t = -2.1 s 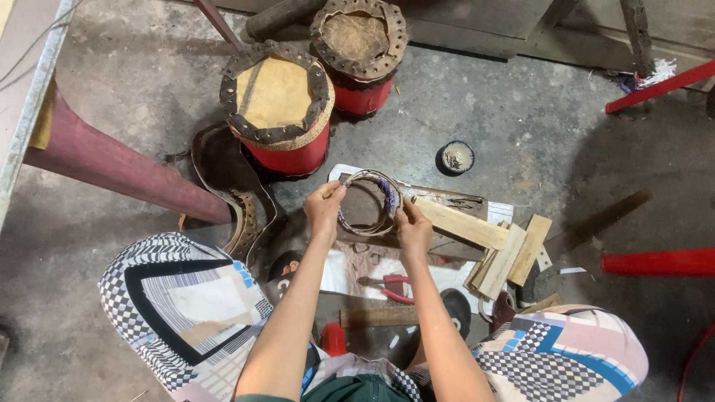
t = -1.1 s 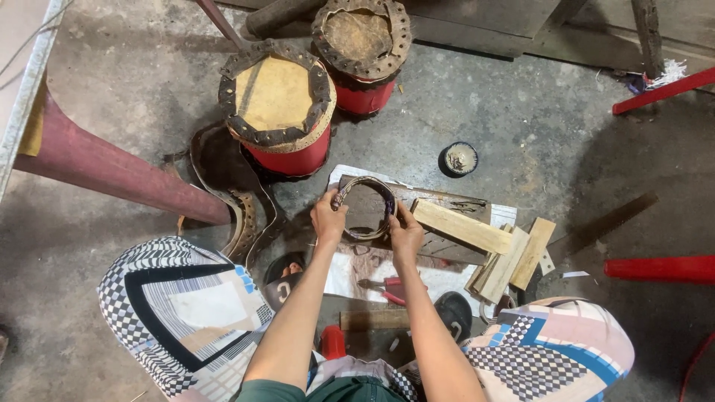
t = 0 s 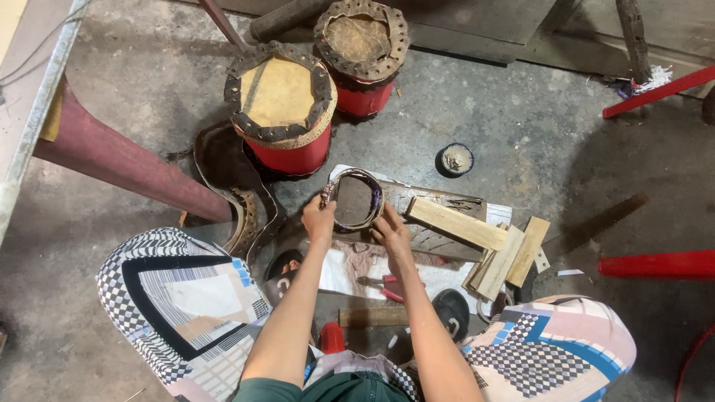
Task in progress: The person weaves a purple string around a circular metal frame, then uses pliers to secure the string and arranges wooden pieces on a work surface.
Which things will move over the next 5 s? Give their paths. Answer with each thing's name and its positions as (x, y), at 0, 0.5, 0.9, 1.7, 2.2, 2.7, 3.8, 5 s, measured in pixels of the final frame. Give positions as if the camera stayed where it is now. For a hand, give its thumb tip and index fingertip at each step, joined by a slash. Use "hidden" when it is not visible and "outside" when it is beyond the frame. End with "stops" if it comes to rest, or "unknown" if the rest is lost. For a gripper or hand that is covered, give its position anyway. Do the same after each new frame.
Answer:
ring wrapped with purple string: (352, 200) (341, 203) (295, 208) (277, 206) (310, 174) (389, 181) (407, 210) (410, 220)
ring wrapped with purple string: (354, 201) (343, 204) (298, 210) (283, 204) stops
light wooden slat: (457, 223) (457, 223) (457, 223) (455, 221) (443, 195) (395, 231) (407, 244) (407, 244)
red-handled pliers: (387, 287) (387, 287) (387, 287) (387, 287) (387, 287) (387, 287) (387, 287) (403, 291)
left hand: (334, 202)/(326, 194) (321, 211)/(313, 200) (281, 215)/(274, 207) (263, 208)/(256, 195) (305, 184)/(303, 174) (380, 187)/(380, 176) (421, 233)/(429, 217) (419, 251)/(436, 233)
right hand: (376, 215)/(386, 201) (370, 222)/(375, 206) (406, 219)/(403, 209) (458, 239)/(464, 213) (433, 219)/(457, 208) (379, 253)/(401, 248) (433, 235)/(434, 213) (394, 314)/(398, 285)

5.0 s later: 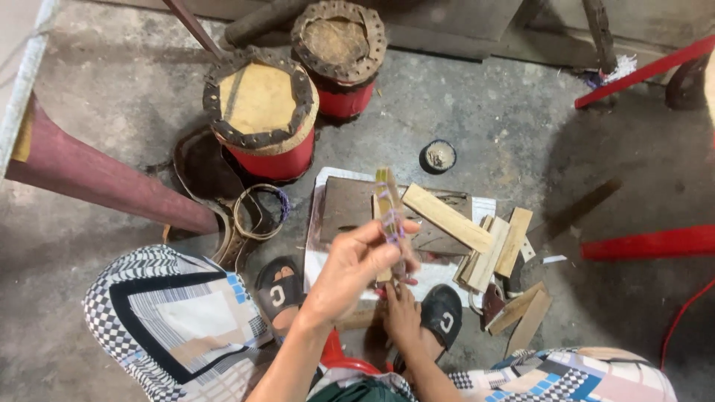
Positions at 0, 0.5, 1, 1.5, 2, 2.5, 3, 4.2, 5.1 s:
ring wrapped with purple string: (390, 218) (374, 219) (379, 185) (404, 196) (412, 209) (431, 217) (408, 213) (361, 176) (373, 184)
red-handled pliers: (393, 288) (385, 293) (387, 298) (425, 271) (426, 278) (423, 288) (483, 252) (401, 276) (401, 276)
left hand: (401, 249)/(417, 229) (400, 272)/(403, 203) (371, 235)/(374, 192) (380, 248)/(392, 205) (386, 254)/(398, 212) (394, 265)/(410, 227) (377, 226)/(385, 194) (343, 180)/(353, 168) (340, 188)/(355, 179)
right hand: (386, 312)/(389, 282) (387, 297)/(392, 274) (396, 316)/(397, 324) (411, 299)/(400, 266) (429, 293)/(428, 254) (428, 304)/(421, 266) (453, 268)/(467, 245) (381, 256)/(383, 255) (378, 260)/(377, 261)

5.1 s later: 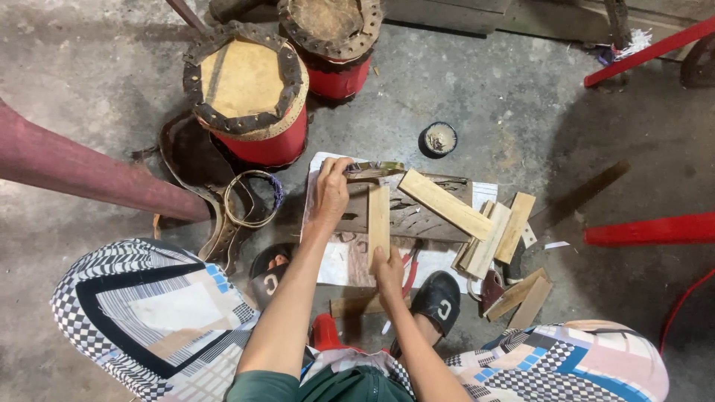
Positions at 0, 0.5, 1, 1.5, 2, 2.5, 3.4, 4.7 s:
light wooden slat: (379, 224) (366, 220) stops
left hand: (337, 175)/(354, 165) (337, 177)/(353, 167) (344, 173)/(361, 164) (344, 172)/(360, 162) (349, 172)/(366, 161) (362, 181)/(356, 180) (365, 181)/(358, 183) (358, 181)/(356, 185)
right hand: (377, 248)/(376, 250) (361, 234)/(362, 239) (358, 237)/(362, 244) (389, 199)/(402, 192) (389, 180)/(389, 180) (392, 183)/(389, 181) (393, 184)/(392, 186) (390, 184)/(388, 189)

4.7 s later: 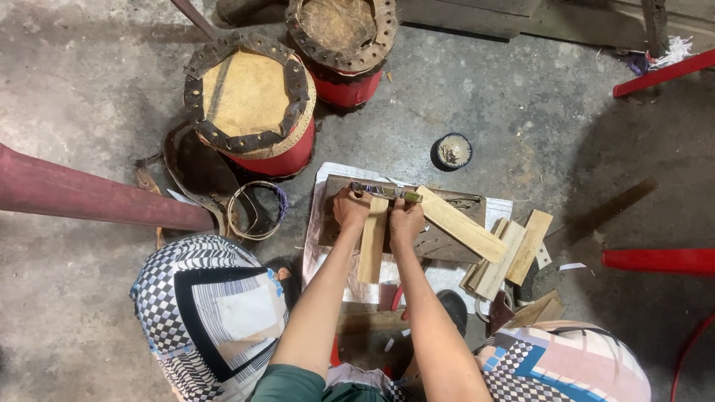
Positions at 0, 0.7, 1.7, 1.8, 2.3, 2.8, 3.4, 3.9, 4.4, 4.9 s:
light wooden slat: (461, 226) (461, 226) (461, 226) (461, 226) (461, 226) (461, 226) (418, 235) (404, 244) (400, 246) (407, 251)
right hand: (399, 199)/(396, 204) (399, 198)/(398, 201) (382, 197)/(391, 198) (382, 196)/(391, 198) (382, 195)/(394, 198) (405, 241)/(408, 228) (402, 243)/(431, 224) (386, 247)/(419, 233) (387, 247)/(415, 233) (411, 265)/(437, 254)

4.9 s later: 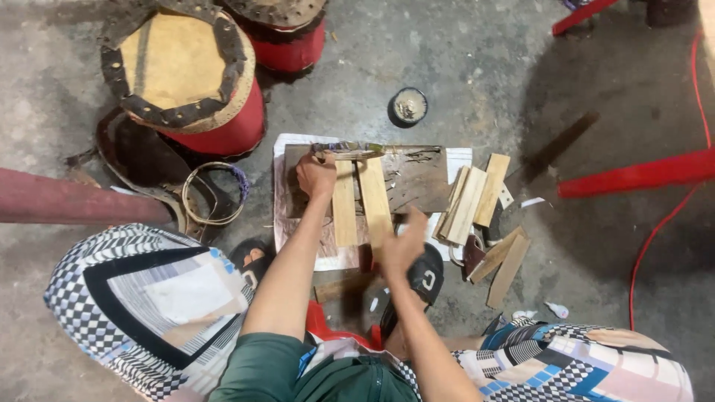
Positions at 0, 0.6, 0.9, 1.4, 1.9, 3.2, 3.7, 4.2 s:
ring wrapped with purple string: (347, 151) (349, 149) (331, 156) (225, 202) stops
light wooden slat: (344, 203) (344, 203) (344, 203) (344, 203) (344, 203) (429, 178) stops
light wooden slat: (375, 208) (378, 207) (374, 207) (374, 208) (469, 208) hidden hidden hidden
left hand: (325, 158)/(320, 160) (326, 157)/(321, 159) (326, 152)/(321, 147) (249, 200)/(255, 203) (334, 221)/(369, 203) (388, 170)/(381, 148) (391, 173)/(383, 154) (393, 175)/(382, 156)
right hand: (381, 221)/(404, 206) (394, 231)/(397, 233) (384, 233)/(388, 222) (381, 233)/(385, 224) (500, 207)/(493, 196) (482, 190)/(490, 177) (457, 201)/(487, 176) (462, 189)/(486, 172)

